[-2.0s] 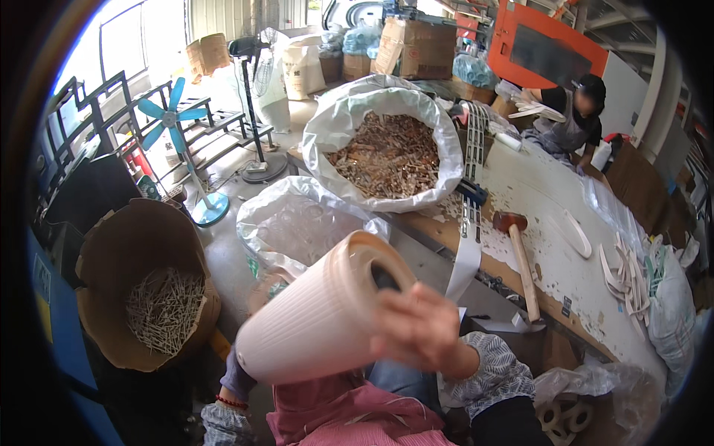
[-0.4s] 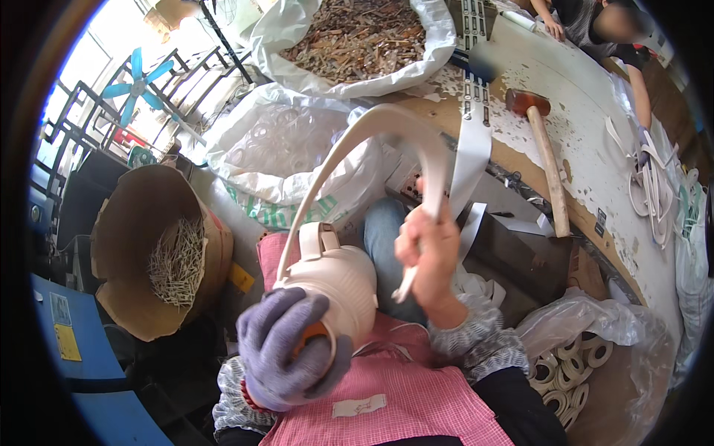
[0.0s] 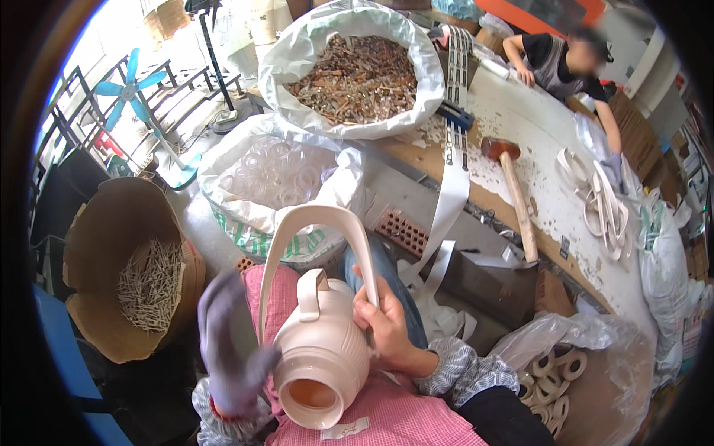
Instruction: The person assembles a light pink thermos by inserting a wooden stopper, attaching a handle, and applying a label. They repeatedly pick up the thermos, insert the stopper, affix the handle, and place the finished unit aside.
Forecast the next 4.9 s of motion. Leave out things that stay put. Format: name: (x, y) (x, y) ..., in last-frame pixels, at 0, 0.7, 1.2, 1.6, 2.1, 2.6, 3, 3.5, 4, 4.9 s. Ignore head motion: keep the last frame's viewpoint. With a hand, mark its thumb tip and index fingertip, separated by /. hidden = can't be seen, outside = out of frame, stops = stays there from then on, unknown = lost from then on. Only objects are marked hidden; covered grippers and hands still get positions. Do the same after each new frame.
light pink thermos: (321, 350) (340, 362) (339, 346) (281, 317) (567, 102) (547, 85) (533, 73) stops
light pink U-shaped carry handle: (321, 215) (327, 234) (324, 234) (195, 237) (557, 71) hidden hidden hidden hidden hidden
light pink thermos: hidden hidden hidden hidden hidden outside (244, 417) (194, 276) (342, 309) (167, 314)
left hand: (289, 347)/(262, 305) (305, 318)/(310, 314) (287, 315)/(305, 312) (193, 266)/(197, 250) (189, 312)/(188, 304) outside (193, 355)/(173, 347) (256, 415)/(251, 395) (224, 249)/(225, 230) (96, 300)/(90, 288)
right hand: (359, 299)/(355, 264) (373, 303)/(361, 281) (377, 293)/(350, 287) (304, 227)/(286, 195) (587, 115)/(606, 109) (454, 105)/(451, 86) (287, 263)/(277, 257) (255, 258)/(242, 253) (330, 319)/(304, 259) (309, 193)/(317, 183)

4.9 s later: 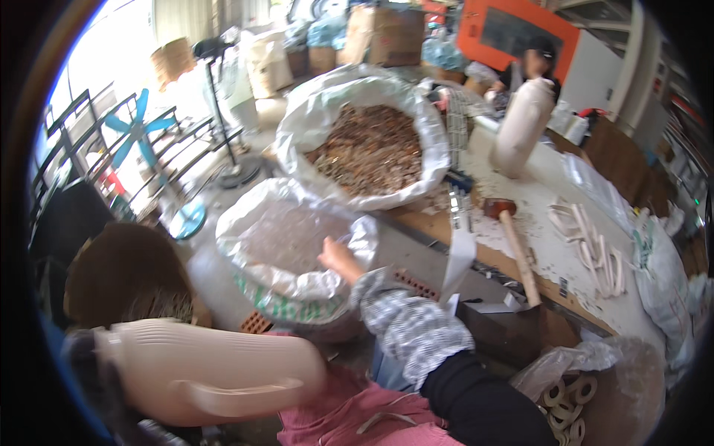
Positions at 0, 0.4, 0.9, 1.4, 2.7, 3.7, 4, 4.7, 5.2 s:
light pink thermos: (210, 371) (96, 311) (351, 298) (389, 310) (360, 398) (362, 401) (362, 401) (361, 404) (367, 392)
translucent sealing ring: hidden (326, 239) (448, 253) hidden hidden hidden hidden hidden hidden
small amber handle insert: hidden hidden hidden hidden hidden (328, 327) (324, 349) (332, 359) hidden
left hand: (126, 349)/(119, 336) (108, 328)/(89, 309) (400, 300)/(385, 241) (396, 304)/(385, 247) (281, 420)/(271, 381) (316, 338)/(316, 322) (326, 352)/(332, 338) (329, 372)/(334, 358) (346, 381)/(342, 364)
right hand: (324, 256)/(331, 246) (331, 247)/(331, 246) (451, 257)/(452, 278) (375, 304)/(372, 297) (392, 176)/(394, 173) (341, 336)/(324, 320) (335, 352)/(322, 343) (349, 360)/(345, 354) (376, 179)/(376, 173)

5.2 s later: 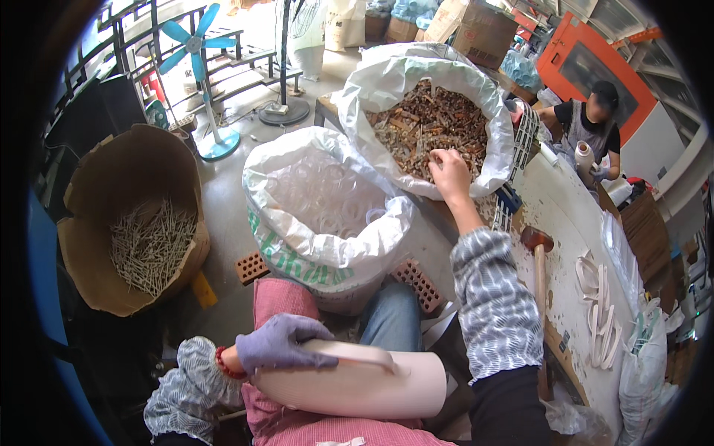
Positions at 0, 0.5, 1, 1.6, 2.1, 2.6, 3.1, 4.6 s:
light pink thermos: (348, 382) (339, 377) (344, 385) (316, 379) (322, 378) (413, 374) (465, 293) (371, 253)
small amber handle insert: hidden hidden hidden (321, 388) (310, 406) (440, 347) (487, 250) hidden
red-headed mallet with wooden handle: (540, 273) (540, 273) (540, 273) (540, 273) (540, 273) (540, 273) (537, 240) (556, 249)
left hand: (330, 366)/(330, 344) (305, 410)/(313, 396) (310, 329)/(313, 304) (306, 418)/(297, 388) (299, 417)/(303, 394) (324, 346)/(329, 305) (409, 219)/(418, 214) (298, 171)/(303, 166)
right hand: (424, 163)/(425, 157) (415, 159)/(419, 154) (356, 250)/(348, 242) (334, 394)/(326, 385) (325, 416)/(321, 407) (442, 355)/(433, 343) (533, 240)/(538, 237) (551, 435)/(572, 424)

